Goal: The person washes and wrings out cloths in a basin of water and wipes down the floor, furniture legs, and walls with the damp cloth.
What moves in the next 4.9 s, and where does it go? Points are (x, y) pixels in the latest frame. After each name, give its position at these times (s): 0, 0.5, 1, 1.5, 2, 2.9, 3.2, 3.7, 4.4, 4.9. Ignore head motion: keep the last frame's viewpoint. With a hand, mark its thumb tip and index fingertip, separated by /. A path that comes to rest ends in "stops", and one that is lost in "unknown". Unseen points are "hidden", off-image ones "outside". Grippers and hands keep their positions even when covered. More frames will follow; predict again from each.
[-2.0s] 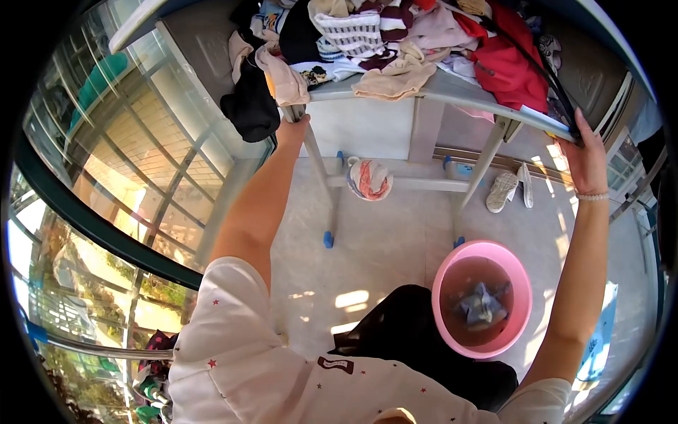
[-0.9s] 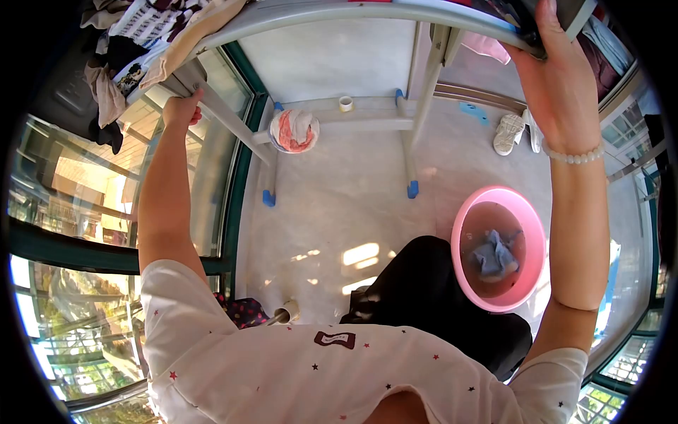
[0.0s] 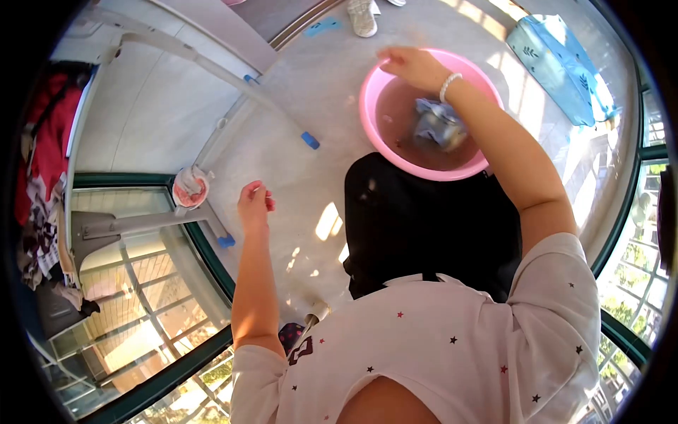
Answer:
blue cleaning cloth: (439, 124) (434, 124) (432, 90) (421, 118) (418, 139) (412, 134) (410, 119) (418, 115) (426, 131) (411, 81)
left hand: (262, 184)/(261, 182) (446, 158)/(436, 133) (437, 85)/(431, 73) (449, 100)/(443, 69) (436, 104)/(435, 97) (453, 92)/(446, 90) (447, 67)/(438, 69) (421, 86)/(413, 86) (426, 128)/(423, 124) (406, 55)/(404, 45)
right hand: (383, 70)/(381, 56) (442, 130)/(439, 131) (500, 47)/(494, 40) (458, 75)/(454, 66) (445, 101)/(439, 74) (437, 108)/(431, 99) (449, 91)/(442, 89) (461, 81)/(453, 72) (451, 108)/(444, 105) (502, 55)/(496, 45)

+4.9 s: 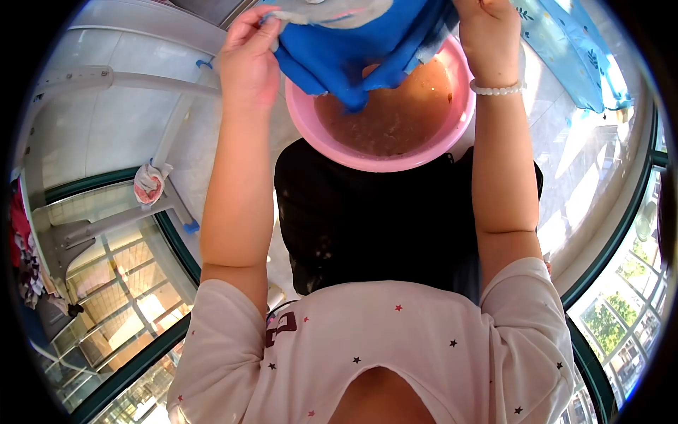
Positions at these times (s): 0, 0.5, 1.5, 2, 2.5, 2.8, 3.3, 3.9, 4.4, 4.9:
blue cleaning cloth: (360, 45) (365, 83) (363, 39) (387, 82) (381, 84) (371, 65) (386, 109) (383, 102) (376, 73) (386, 72)
left hand: (277, 22)/(276, 10) (366, 115)/(370, 111) (287, 13)/(288, 4) (371, 119)/(376, 116) (360, 75)/(361, 70) (344, 11)/(338, 4) (369, 94)/(365, 92) (368, 94)/(365, 87) (370, 30)/(355, 8) (387, 89)/(352, 58)
right hand: outside (404, 106)/(396, 100) outside (405, 106)/(393, 102) (409, 46)/(400, 33) (397, 41)/outside (408, 93)/(401, 88) (391, 73)/(385, 65) (379, 31)/(376, 8) (427, 36)/(421, 46)

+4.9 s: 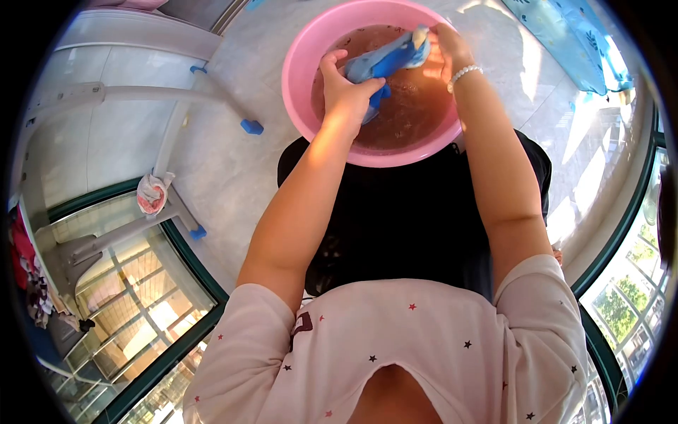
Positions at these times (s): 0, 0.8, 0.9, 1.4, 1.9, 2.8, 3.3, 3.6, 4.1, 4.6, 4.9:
blue cleaning cloth: (383, 64) (356, 71) (344, 96) (370, 84) (438, 75) (566, 84) (483, 39) outside outside outside outside
left hand: (386, 81)/(347, 51) (360, 57)/(375, 59) (374, 65)/(380, 64) (396, 82)/(397, 87) (403, 62)/(395, 65) (359, 10)/(371, 14) (284, 92)/(261, 90) (285, 87)/(260, 84) (281, 80)/(256, 77) stops
right hand: (422, 24)/(418, 35) (352, 71)/(361, 67) (339, 92)/(347, 86) (350, 109)/(348, 105) (352, 112)/(355, 110) (586, 85)/(582, 66) (471, 66)/(475, 40) outside outside outside outside

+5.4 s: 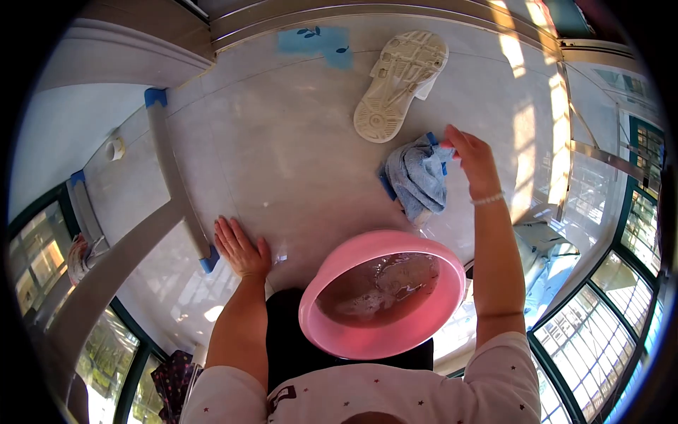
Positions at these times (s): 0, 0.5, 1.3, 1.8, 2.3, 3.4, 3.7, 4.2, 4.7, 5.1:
blue cleaning cloth: (416, 176) (416, 176) (416, 176) (416, 176) (416, 176) (445, 120) (365, 71) (334, 52) (233, 135) (416, 30)
white slide slipper: (400, 85) (452, 130) (459, 321) (474, 317) (504, 307) (504, 307) hidden hidden hidden hidden
white slide slipper: (487, 257) (477, 272) (477, 272) (477, 272) (477, 272) hidden hidden hidden hidden hidden
blue leaf-print scrap: (315, 45) (315, 45) (315, 45) (315, 45) (426, 102) hidden hidden hidden hidden hidden
right hand: (446, 140)/(449, 150) (466, 115)/(460, 107) (466, 308)/(471, 311) (340, 75)/(312, 59) (441, 117)/(442, 110) (457, 113)/(477, 99) (333, 80)/(366, 53) (316, 69)/(315, 37) (243, 154)/(216, 142) (407, 46)/(429, 30)

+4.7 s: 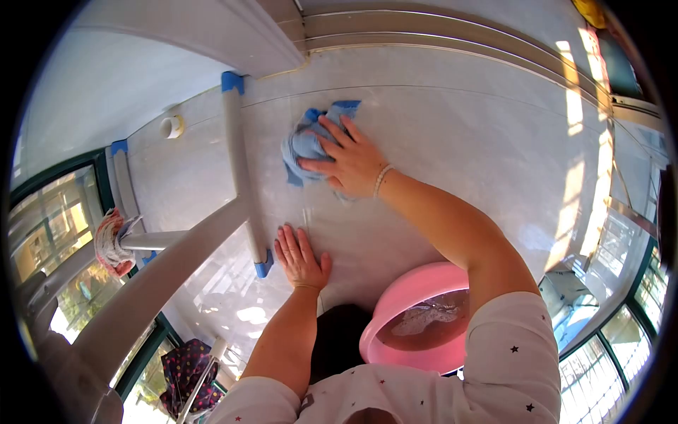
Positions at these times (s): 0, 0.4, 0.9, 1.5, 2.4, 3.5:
blue cleaning cloth: (318, 143) (500, 75) (432, 90) (123, 39) (171, 35) (489, 111)
right hand: (329, 167)/(304, 149) (493, 91)/(515, 80) (423, 121)/(435, 91) (144, 51)/(118, 49) outside (464, 116)/(471, 98)

